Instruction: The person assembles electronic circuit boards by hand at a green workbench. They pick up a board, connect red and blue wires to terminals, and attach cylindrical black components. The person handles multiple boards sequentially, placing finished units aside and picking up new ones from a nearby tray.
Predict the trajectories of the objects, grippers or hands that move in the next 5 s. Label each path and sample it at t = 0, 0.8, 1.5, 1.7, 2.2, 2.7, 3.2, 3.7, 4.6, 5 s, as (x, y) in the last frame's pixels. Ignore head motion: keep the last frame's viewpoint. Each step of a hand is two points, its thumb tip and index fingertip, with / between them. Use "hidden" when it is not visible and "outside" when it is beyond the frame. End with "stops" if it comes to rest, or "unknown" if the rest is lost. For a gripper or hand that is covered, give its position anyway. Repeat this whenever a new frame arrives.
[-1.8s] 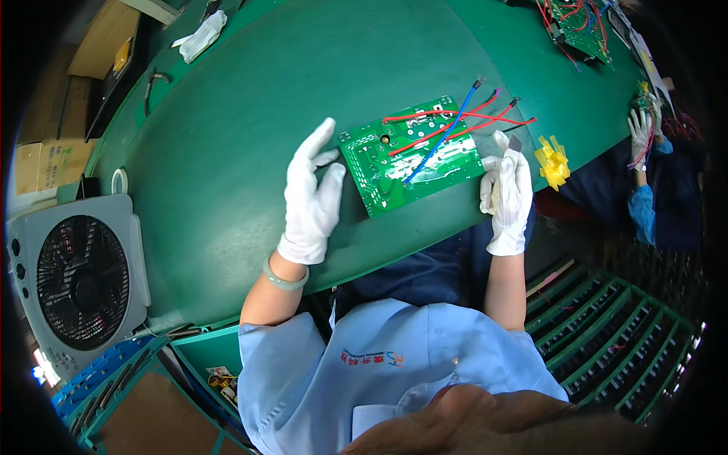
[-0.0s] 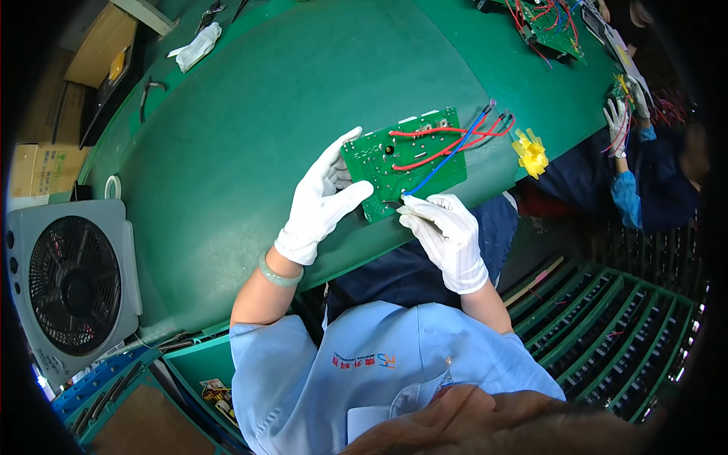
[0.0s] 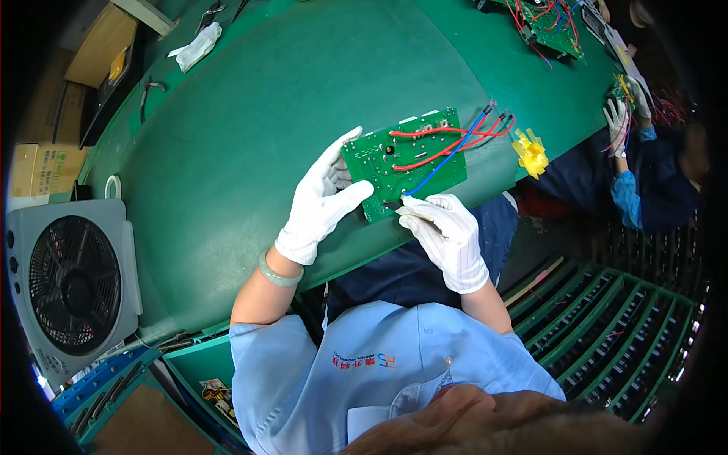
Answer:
green circuit board with black capacitors and wires: (406, 163) (406, 163) (392, 150) (392, 150) (395, 151) (392, 150) (351, 144) (368, 156) (378, 149) (391, 163)
flat blade with white wrapped handle: (409, 212) (428, 214) (474, 148) (474, 151) (473, 154) (472, 155) (474, 154) (465, 145) (444, 126) (462, 159)
left hand: (372, 188)/(357, 133) (372, 190)/(356, 133) (327, 155)/(301, 119) (334, 168)/(319, 120) (344, 177)/(334, 122) (345, 182)/(373, 160) (292, 160)/(295, 148) (313, 161)/(319, 155) (336, 159)/(334, 137) (361, 170)/(349, 142)
right hand: (409, 222)/(411, 200) (425, 220)/(418, 200) (462, 157)/(468, 142) (462, 160)/(468, 146) stops

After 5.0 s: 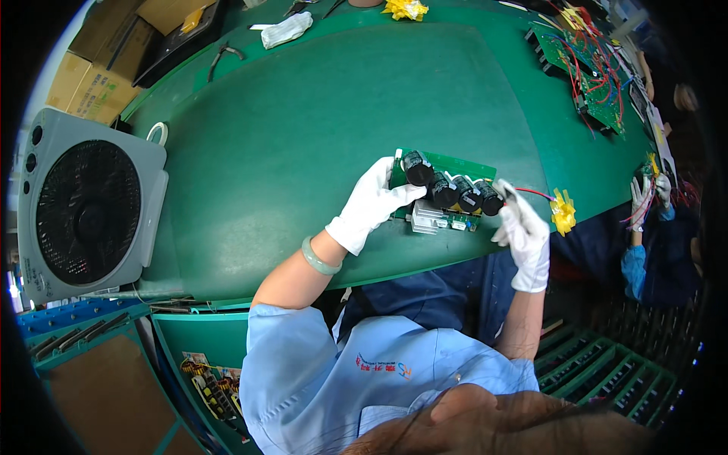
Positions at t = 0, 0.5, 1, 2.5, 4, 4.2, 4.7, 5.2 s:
green circuit board with black capacitors and wires: (445, 191) (436, 192) (434, 190) (425, 183) (424, 179) (424, 180) (428, 182) (430, 184)
flat blade with white wrapped handle: (510, 202) hidden hidden (480, 221) (463, 206) (473, 207) (492, 204) (501, 228)
left hand: (422, 190)/(415, 162) (419, 187)/(414, 161) (418, 187)/(412, 162) (405, 178)/(398, 158) stops
right hand: (503, 209)/(505, 183) (470, 170)/(449, 155) (472, 166)/(453, 144) (494, 232)/(502, 210) (481, 225)/(480, 201) (499, 226)/(498, 205) (506, 227)/(512, 207) (512, 248)/(519, 233)

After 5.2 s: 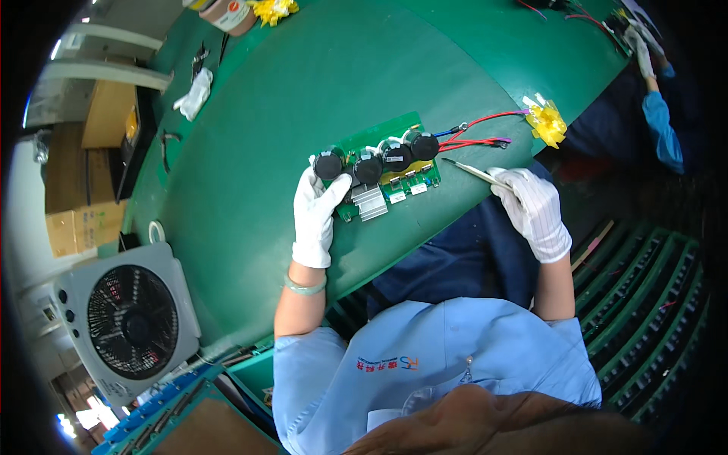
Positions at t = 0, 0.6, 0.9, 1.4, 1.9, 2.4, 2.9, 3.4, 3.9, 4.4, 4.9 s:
flat blade with white wrapped handle: (475, 173) (475, 191) (471, 188) (459, 175) (453, 175) (458, 178) (468, 172) (469, 174) (469, 174) (475, 173) (483, 175)
right hand: (500, 189)/(497, 171) (486, 204)/(487, 187) (477, 203)/(481, 185) (484, 182)/(461, 161) (479, 178)/(459, 166) (478, 180)/(458, 169) (487, 182)/(470, 163) (486, 181)/(472, 162) (483, 180)/(474, 164) (484, 178)/(478, 160) (485, 178)/(485, 161)

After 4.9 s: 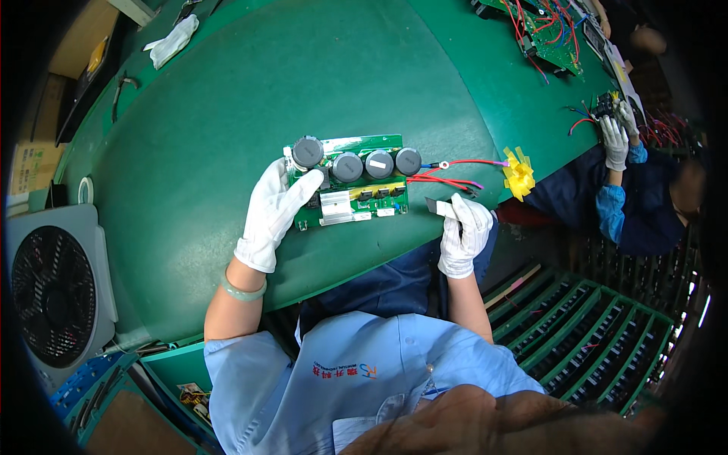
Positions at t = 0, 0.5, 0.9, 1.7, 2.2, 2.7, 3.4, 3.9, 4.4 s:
green circuit board with black capacitors and wires: (347, 180) (348, 179) (348, 179) (354, 185) (358, 192) (357, 190) (358, 189) (351, 182) (349, 178)
flat blade with white wrapped handle: (447, 209) (446, 209) (446, 208) (437, 214) (424, 220) (424, 215) (424, 214) (423, 224) (397, 226)
left hand: (321, 175)/(305, 154) (318, 173)/(306, 153) (318, 173)/(307, 153) (335, 189)/(312, 161) (339, 197)/(315, 166) (339, 195)/(317, 166) (338, 193)/(316, 165) (331, 183)/(315, 157) (323, 171)/(309, 155)
right hand: (448, 212)/(454, 197) (447, 211)/(454, 196) (447, 211)/(455, 197) (460, 224)/(451, 208) (449, 234)/(431, 216) (451, 229)/(430, 209) (449, 229)/(432, 209) (444, 230)/(430, 207) (413, 217)/(401, 200)

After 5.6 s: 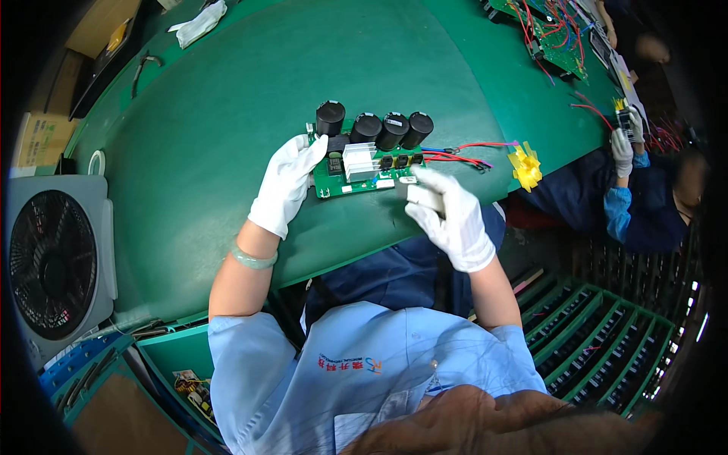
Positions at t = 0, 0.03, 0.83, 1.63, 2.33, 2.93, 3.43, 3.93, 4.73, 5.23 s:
flat blade with white wrapped handle: (422, 197) (418, 199) (382, 206) (378, 202) (383, 207) (370, 208) (387, 204) (381, 199) (390, 205) (389, 203)
left hand: (323, 140)/(326, 146) (324, 141)/(325, 147) (323, 155)/(323, 154) stops
right hand: (411, 207)/(418, 175) (406, 212)/(413, 179) (387, 222)/(388, 194) (387, 221)/(389, 195) (390, 220)/(390, 193) (382, 223)/(381, 196) (393, 218)/(394, 190) (391, 218)/(390, 191) (401, 217)/(399, 191) (399, 217)/(395, 190)

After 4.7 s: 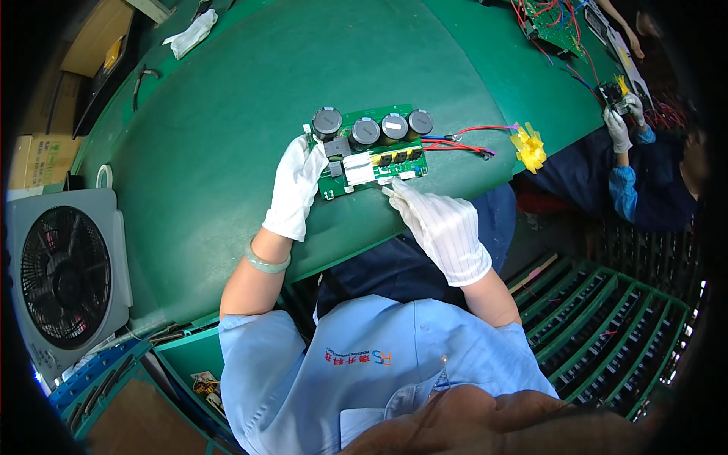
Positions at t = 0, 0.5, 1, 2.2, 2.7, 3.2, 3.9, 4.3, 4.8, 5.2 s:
flat blade with white wrapped handle: (394, 195) (392, 193) (387, 210) (438, 208) (428, 208) (434, 205) (411, 230) (408, 206) (403, 227) (436, 197)
left hand: (321, 148)/(321, 134) (324, 148)/(324, 136) (323, 150)/(323, 137) (322, 150)/(321, 137) (326, 146)/(320, 139) (352, 158)/(325, 135) (359, 182)/(333, 133) (360, 190)/(340, 136) (360, 190)/(340, 137) (361, 185)/(339, 134)
right hand: (405, 206)/(401, 180) (403, 207)/(397, 179) (403, 217)/(395, 200) (443, 215)/(445, 197) (433, 215)/(435, 202) (429, 212)/(436, 200) (417, 235)/(416, 225) (405, 217)/(399, 208) (411, 234)/(409, 226) (430, 209)/(428, 198)

